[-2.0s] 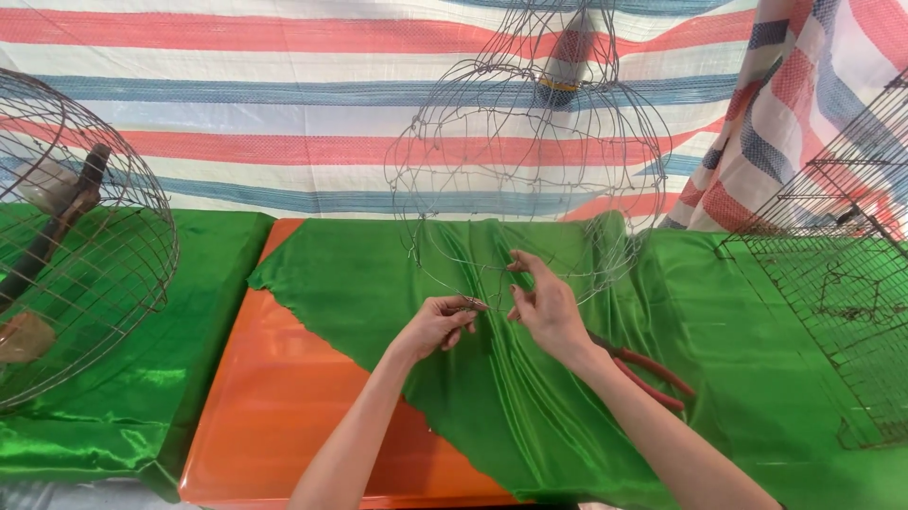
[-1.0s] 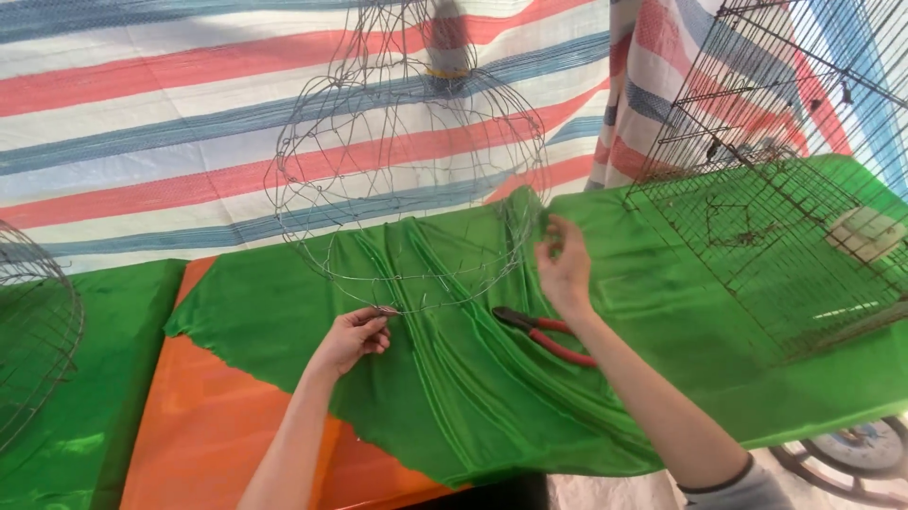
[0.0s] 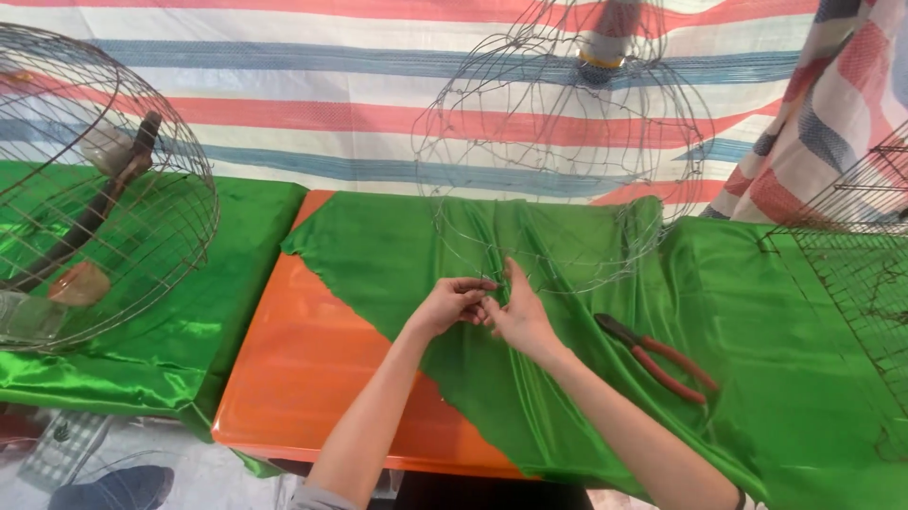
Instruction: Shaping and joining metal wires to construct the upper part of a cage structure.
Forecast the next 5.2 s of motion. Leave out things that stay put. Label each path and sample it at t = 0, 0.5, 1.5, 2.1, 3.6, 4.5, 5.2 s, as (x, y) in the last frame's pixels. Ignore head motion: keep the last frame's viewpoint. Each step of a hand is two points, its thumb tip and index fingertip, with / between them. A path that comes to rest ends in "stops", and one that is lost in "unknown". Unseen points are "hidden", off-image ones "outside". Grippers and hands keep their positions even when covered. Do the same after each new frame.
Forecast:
silver wire cage frame: (559, 144) (547, 140) stops
left hand: (484, 296)/(493, 286) (479, 287)/(487, 279) (479, 276)/(486, 282) (454, 239)/(461, 238) (471, 272)/(481, 284) (478, 278)/(481, 256) (477, 279)/(478, 255)
right hand: (490, 302)/(509, 259) (477, 280)/(484, 268) (479, 257)/(483, 264) (480, 260)/(482, 269) (479, 259)/(483, 266) (481, 263)/(484, 265) (483, 267)/(484, 267)

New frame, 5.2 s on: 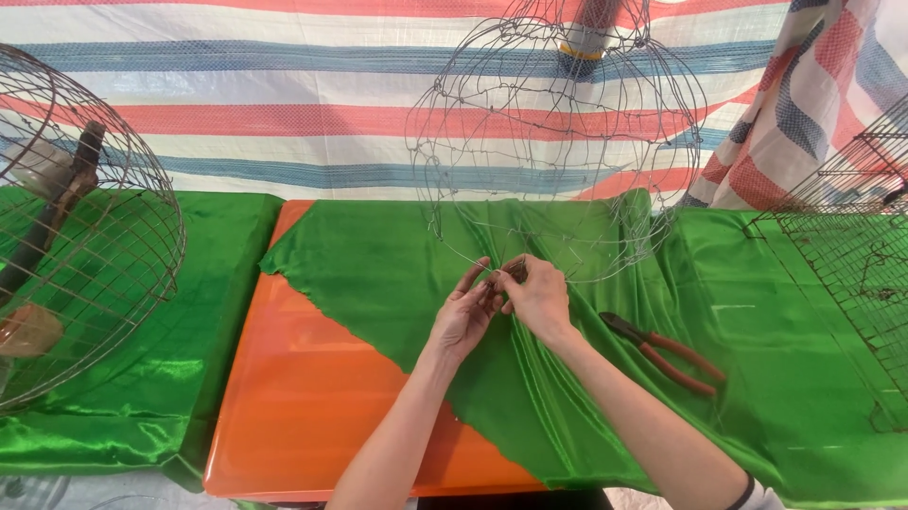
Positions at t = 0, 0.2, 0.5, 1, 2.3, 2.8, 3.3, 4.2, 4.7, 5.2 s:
left hand: (485, 286)/(485, 261) (486, 286)/(486, 262) (486, 285)/(486, 266) (487, 286)/(487, 274) (494, 289)/(498, 288) (495, 291)/(500, 291) (493, 291)/(498, 291) (500, 275)/(505, 271) (495, 280)/(505, 283) (514, 249)/(521, 277)

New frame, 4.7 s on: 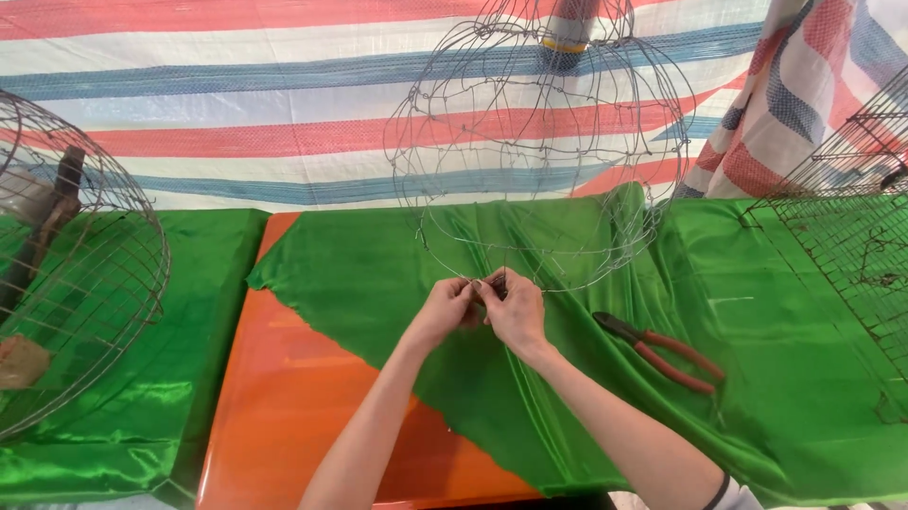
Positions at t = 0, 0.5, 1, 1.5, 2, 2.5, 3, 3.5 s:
left hand: (477, 291)/(488, 293) (490, 261)/(500, 289) (492, 275)/(494, 275) (456, 269)/(483, 266) (474, 281)/(484, 272) (490, 294)/(497, 285) (479, 288)/(495, 280) (462, 281)/(476, 285)
right hand: (479, 286)/(480, 293) (485, 289)/(482, 294) (482, 290)/(483, 297) (481, 293)/(488, 292) (484, 293)/(482, 293) (486, 300)/(484, 300) (482, 315)/(493, 293) (632, 266)/(658, 240)

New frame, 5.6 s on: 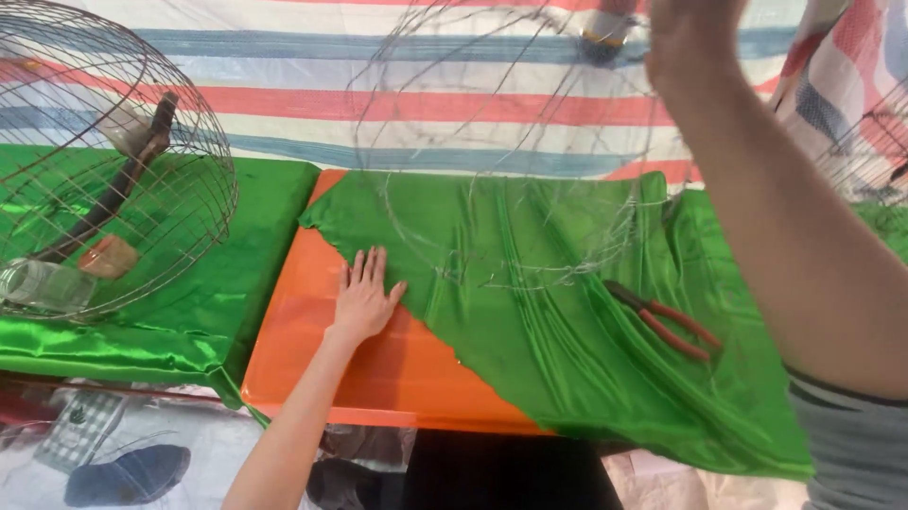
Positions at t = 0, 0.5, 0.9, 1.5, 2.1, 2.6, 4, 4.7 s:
silver wire cage frame: (511, 120) (546, 136) (525, 155) (528, 148) (501, 175) (507, 188) (508, 183) (506, 179)
green satin cloth: (514, 300) (485, 297) (500, 305) (487, 309) (494, 304) stops
left hand: (398, 281)/(381, 249) (354, 375)/(307, 370) (345, 262)/(315, 238) (399, 302)/(354, 265) (338, 193)/(349, 196) (350, 178)/(375, 188) (363, 195)/(384, 201) (359, 193)/(377, 197)
right hand: outside/(706, 5) (787, 16)/(795, 24) (677, 2)/(720, 11) (727, 45)/(730, 44) (571, 114)/(618, 26) (673, 134)/(661, 141) (665, 186)/(627, 196) (665, 182)/(631, 194)

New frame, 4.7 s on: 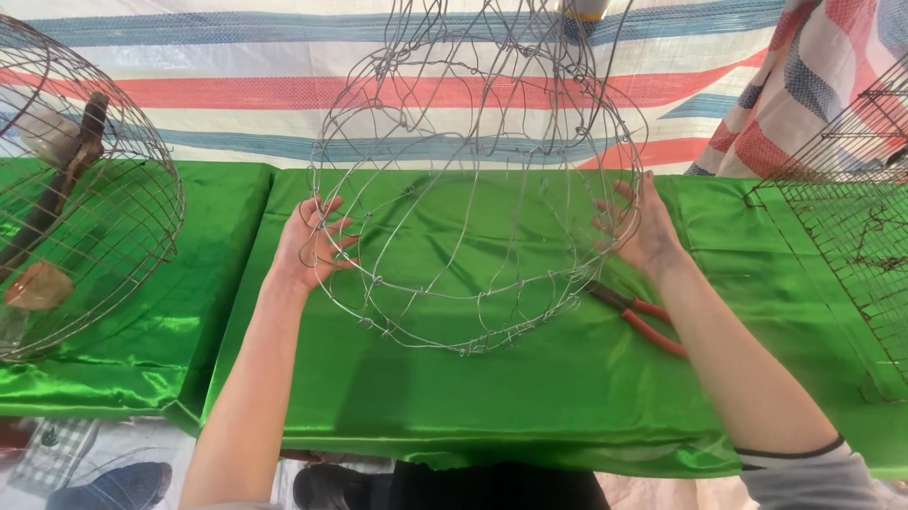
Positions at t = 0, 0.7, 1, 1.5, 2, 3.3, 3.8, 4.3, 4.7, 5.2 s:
silver wire cage frame: (478, 173) (487, 147) (490, 121) (482, 160) (475, 160) (477, 152) (492, 150) (495, 149) (494, 156) (499, 150)
left hand: (313, 200)/(336, 201) (305, 182)/(335, 188) (307, 162)/(337, 168) (312, 193)/(334, 202) (287, 203)/(294, 205) (336, 257)/(339, 248) (346, 257)/(349, 249) stops
right hand: (650, 173)/(614, 185) (660, 158)/(621, 175) (664, 132)/(621, 148) (637, 160)/(602, 174) (640, 222)/(642, 209) (619, 273)/(629, 255) (617, 270)/(628, 253) (621, 268)/(630, 252) (620, 272)/(628, 256) (623, 270)/(635, 250)

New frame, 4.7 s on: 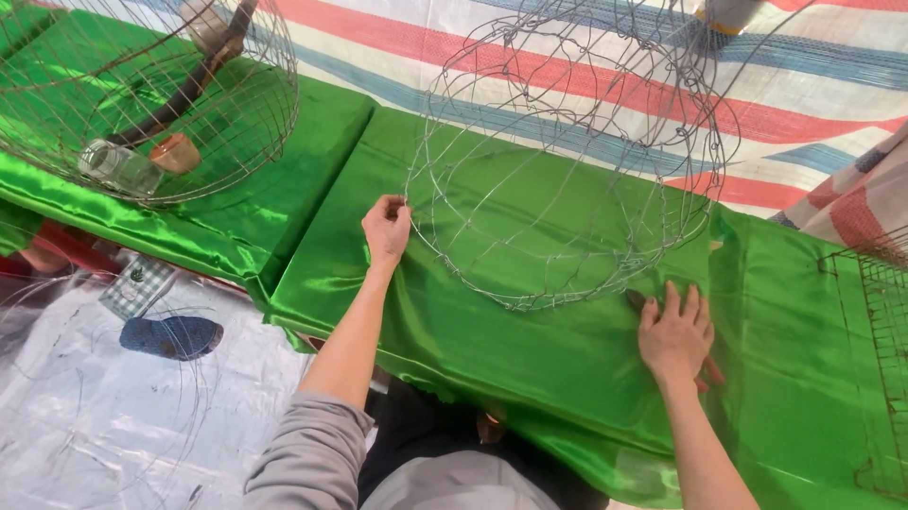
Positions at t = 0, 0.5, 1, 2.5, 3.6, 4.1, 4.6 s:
left hand: (404, 209)/(409, 202) (407, 209)/(411, 204) (412, 206)/(416, 200) (396, 212)/(402, 202) (400, 212)/(405, 203) (397, 212)/(405, 199) (421, 277)/(432, 277)
right hand: (654, 299)/(669, 286) (657, 298)/(678, 283) (664, 296)/(687, 282) (639, 305)/(666, 289) (641, 305)/(668, 289) (653, 303)/(680, 286) (465, 309)/(473, 270)

